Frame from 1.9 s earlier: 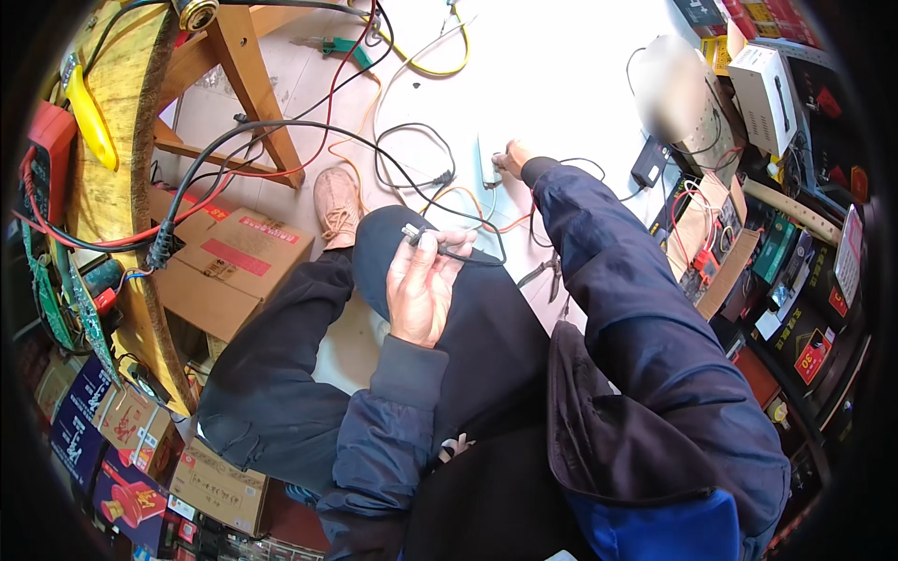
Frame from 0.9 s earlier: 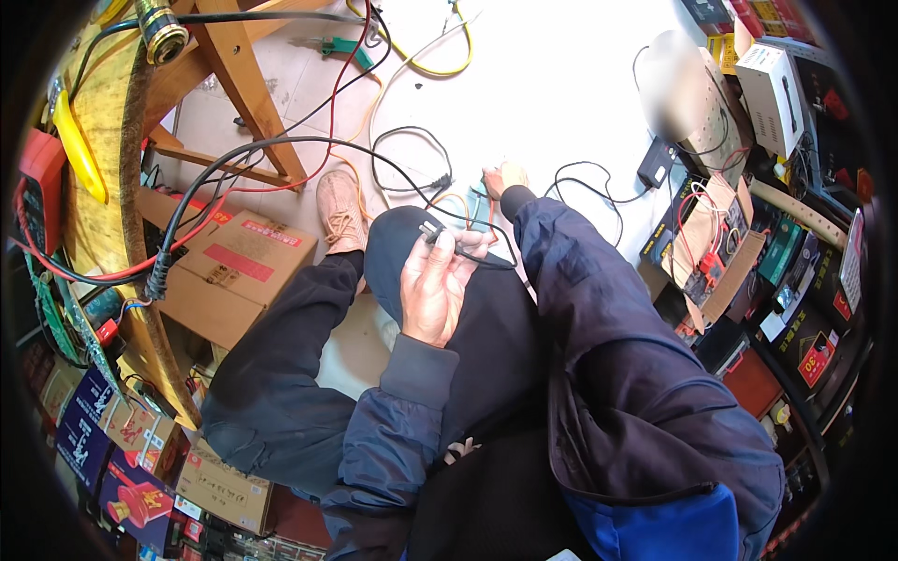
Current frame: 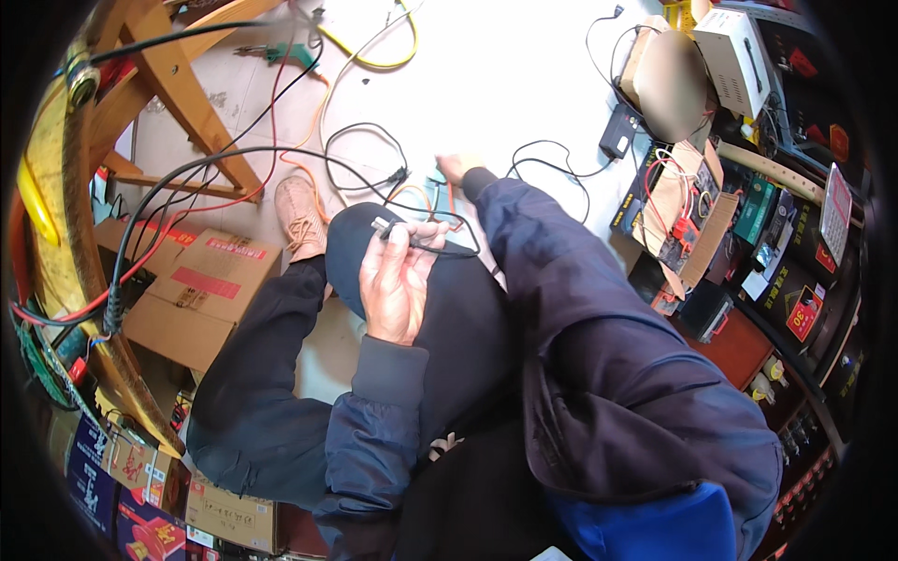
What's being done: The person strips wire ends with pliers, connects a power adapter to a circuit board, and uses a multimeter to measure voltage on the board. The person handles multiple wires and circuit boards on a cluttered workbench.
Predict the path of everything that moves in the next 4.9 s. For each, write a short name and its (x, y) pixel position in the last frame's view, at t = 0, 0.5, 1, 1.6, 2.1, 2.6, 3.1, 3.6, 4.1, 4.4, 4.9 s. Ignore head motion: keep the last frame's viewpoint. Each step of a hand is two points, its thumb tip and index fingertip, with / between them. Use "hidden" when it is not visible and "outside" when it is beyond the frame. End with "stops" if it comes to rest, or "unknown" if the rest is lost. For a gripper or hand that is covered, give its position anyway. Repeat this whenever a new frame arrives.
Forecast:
black power cord with two-pin plug: (396, 234) (396, 231) (397, 233) (399, 231) (402, 229) (401, 229) (427, 222) (447, 194) (442, 187) (434, 192) (453, 181)
left hand: (396, 230)/(413, 226) (395, 227)/(414, 223) (395, 230)/(413, 226) (399, 228)/(418, 221) (401, 225)/(420, 219) (401, 227)/(418, 220) (418, 222)/(433, 212) (407, 219)/(416, 203) stops
right hand: (435, 155)/(446, 165) (433, 172)/(439, 173) (461, 174)/(453, 171) (429, 171)/(436, 184) (436, 184)/(440, 183) (437, 173)/(447, 180) (441, 239)/(435, 216) (453, 201)/(456, 206) (443, 198)/(447, 194) (431, 205)/(431, 206) (450, 187)/(456, 191)

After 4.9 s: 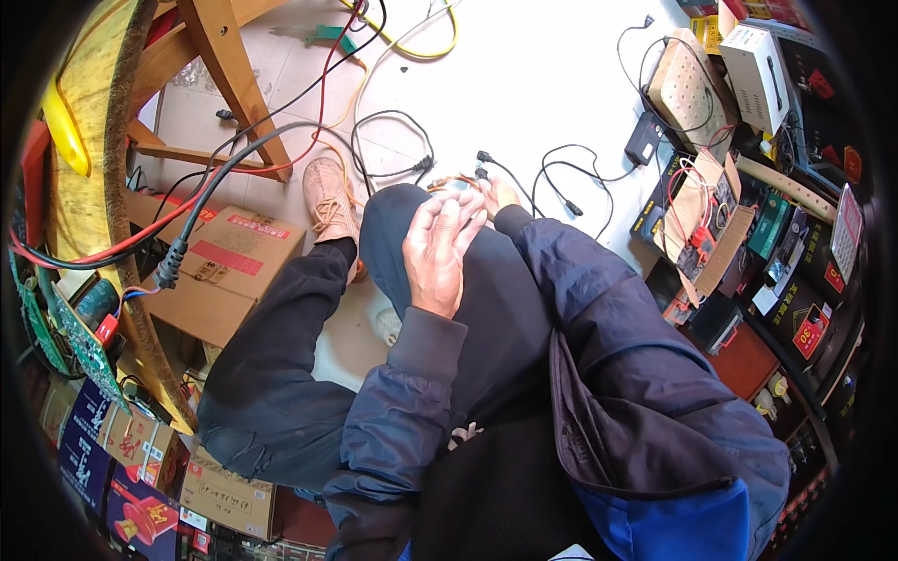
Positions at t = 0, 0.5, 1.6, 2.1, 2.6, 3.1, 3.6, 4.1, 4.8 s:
left hand: (445, 204)/(457, 194) (447, 203)/(459, 193) (432, 213)/(443, 207) (433, 311)/(441, 294) (392, 405)/(405, 384) (252, 452)/(256, 433) (247, 386)/(257, 374) (192, 405)/(181, 387) (187, 365)/(191, 356)
right hand: (478, 181)/(483, 186) (469, 176)/(475, 178) (443, 180)/(445, 180) (474, 200)/(469, 191) (526, 205)/(523, 188) (381, 341)/(391, 327) (377, 303)/(388, 300) (371, 295)/(381, 287) (383, 57)/(375, 43)

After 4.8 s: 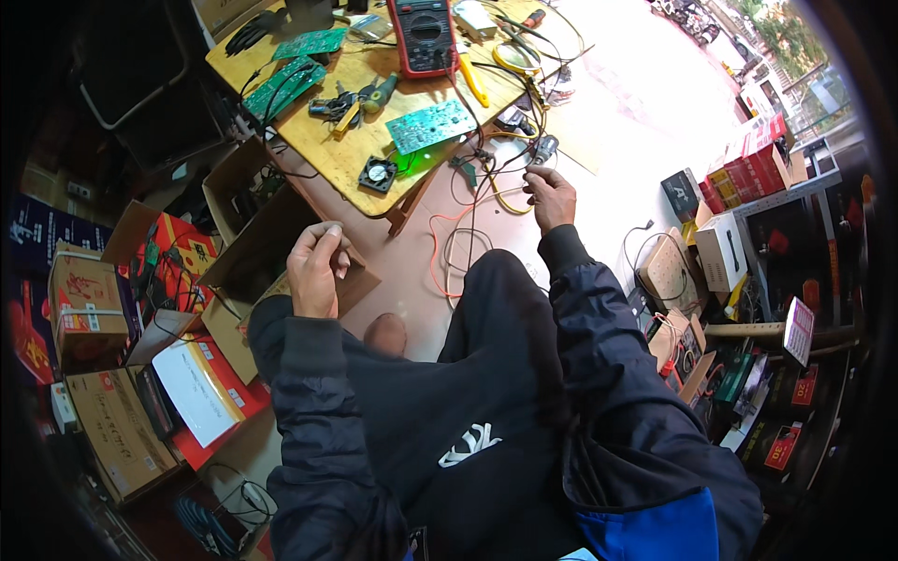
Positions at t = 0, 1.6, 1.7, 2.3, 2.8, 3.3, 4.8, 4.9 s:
grey multimeter probe with red lead: hidden (652, 247) (625, 262) (485, 330) (401, 333) (398, 323) (391, 317) (393, 315)
grey multimeter probe with black lead: hidden (646, 227) (619, 246) (445, 326) (400, 295) (404, 291) (402, 280) (403, 277)
left hand: (331, 227)/(337, 228) (501, 280)/(516, 274) (515, 279)/(535, 267) (452, 356)/(466, 313) (378, 343)/(393, 324) (381, 328)/(397, 315) (379, 321)/(395, 309) (380, 318)/(394, 307)
right hand: (530, 174)/(526, 169) (641, 280)/(643, 255) (605, 314)/(610, 293) (556, 341)/(555, 319) (521, 44)/(522, 50) (435, 31)/(438, 26) (462, 33)/(468, 38) (447, 33)/(451, 38)

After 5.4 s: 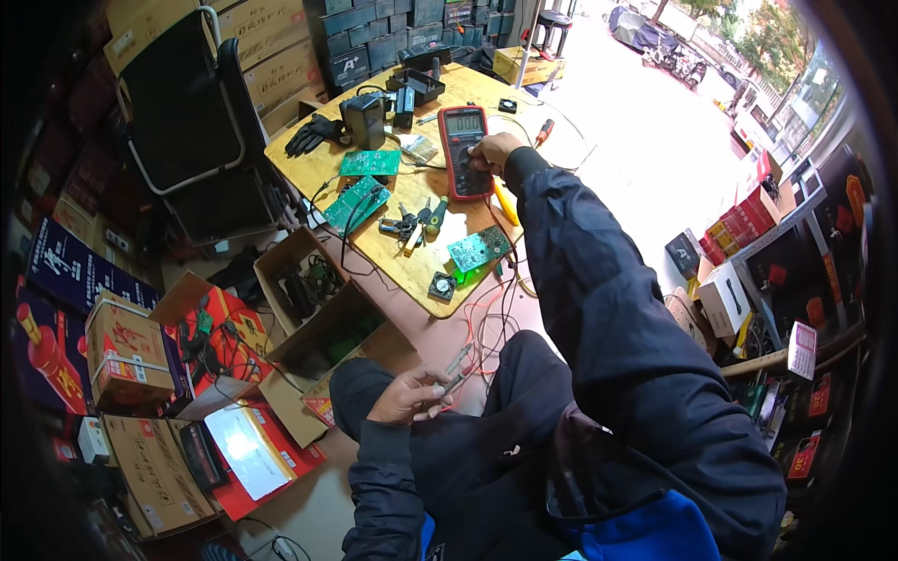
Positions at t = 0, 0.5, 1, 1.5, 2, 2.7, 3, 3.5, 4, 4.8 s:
grey multimeter probe with red lead: (452, 386) (448, 383) (509, 366) (588, 358) (555, 376) (507, 345) (543, 306) (526, 289) (527, 289) (507, 279)
grey multimeter probe with black lead: (457, 360) (455, 359) (500, 352) (488, 359) (500, 379) (439, 350) (405, 330) (411, 327) stops
left hand: (438, 390)/(448, 381) (434, 389)/(443, 380) (501, 373)/(510, 364) (487, 389)/(502, 372) (508, 408)/(508, 394) (458, 337)/(443, 315) (421, 310)/(417, 301) (427, 304)/(420, 297) stops
right hand: (471, 160)/(470, 161) (554, 205)/(552, 218) (540, 385)/(527, 343) (579, 350)/(585, 338) (519, 374)/(529, 357) (477, 338)/(477, 308) (521, 296)/(509, 281) (509, 283)/(511, 275) (510, 283)/(511, 273) (489, 277)/(492, 268)

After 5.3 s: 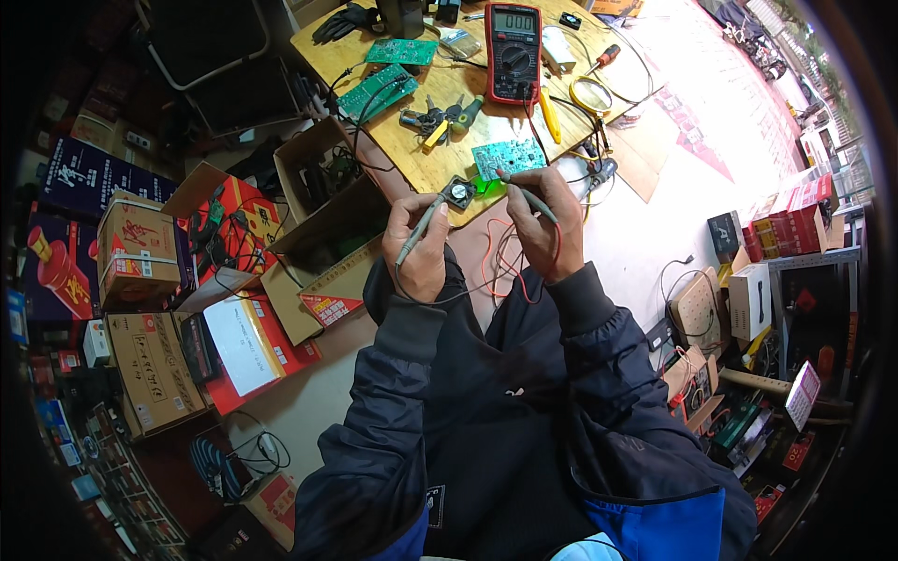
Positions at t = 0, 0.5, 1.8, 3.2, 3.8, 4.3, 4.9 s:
grey multimeter probe with red lead: (533, 199) (532, 199) (529, 200) (555, 228) (536, 247) (536, 248) (530, 253)
right hand: (513, 190)/(517, 180) (514, 191)/(515, 179) (513, 194)/(511, 180) (536, 221)/(546, 209) (515, 244)/(523, 227) (522, 247)/(527, 227) (512, 252)/(523, 236)

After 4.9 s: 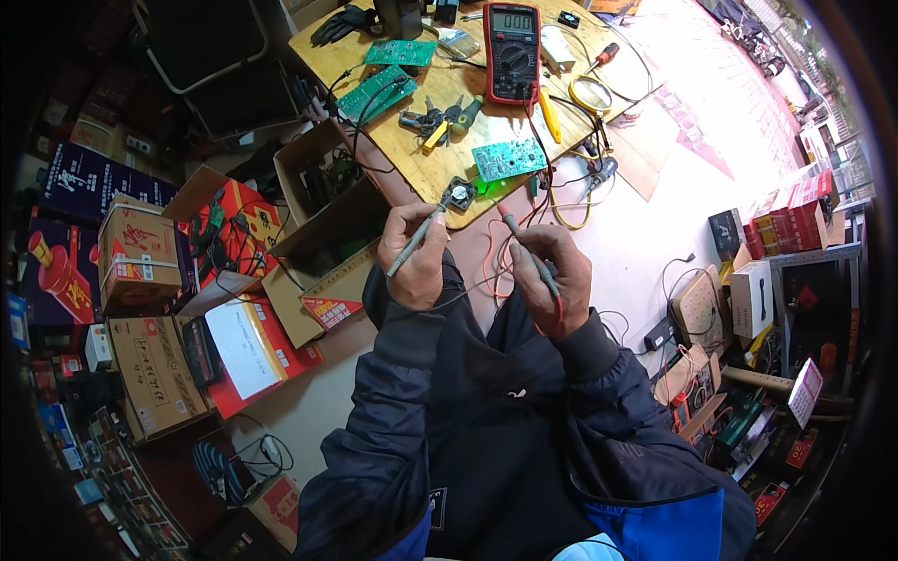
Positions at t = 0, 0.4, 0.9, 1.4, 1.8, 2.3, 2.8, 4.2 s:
grey multimeter probe with red lead: (532, 254) (510, 240) (509, 235) (509, 236) (510, 236) (510, 236) (510, 236) (513, 229)
right hand: (513, 253)/(524, 237) (496, 239)/(501, 228) (497, 233)/(499, 224) (497, 233)/(500, 227) (498, 234)/(500, 227) (497, 234)/(499, 225) (498, 234)/(500, 227) (499, 227)/(502, 216)

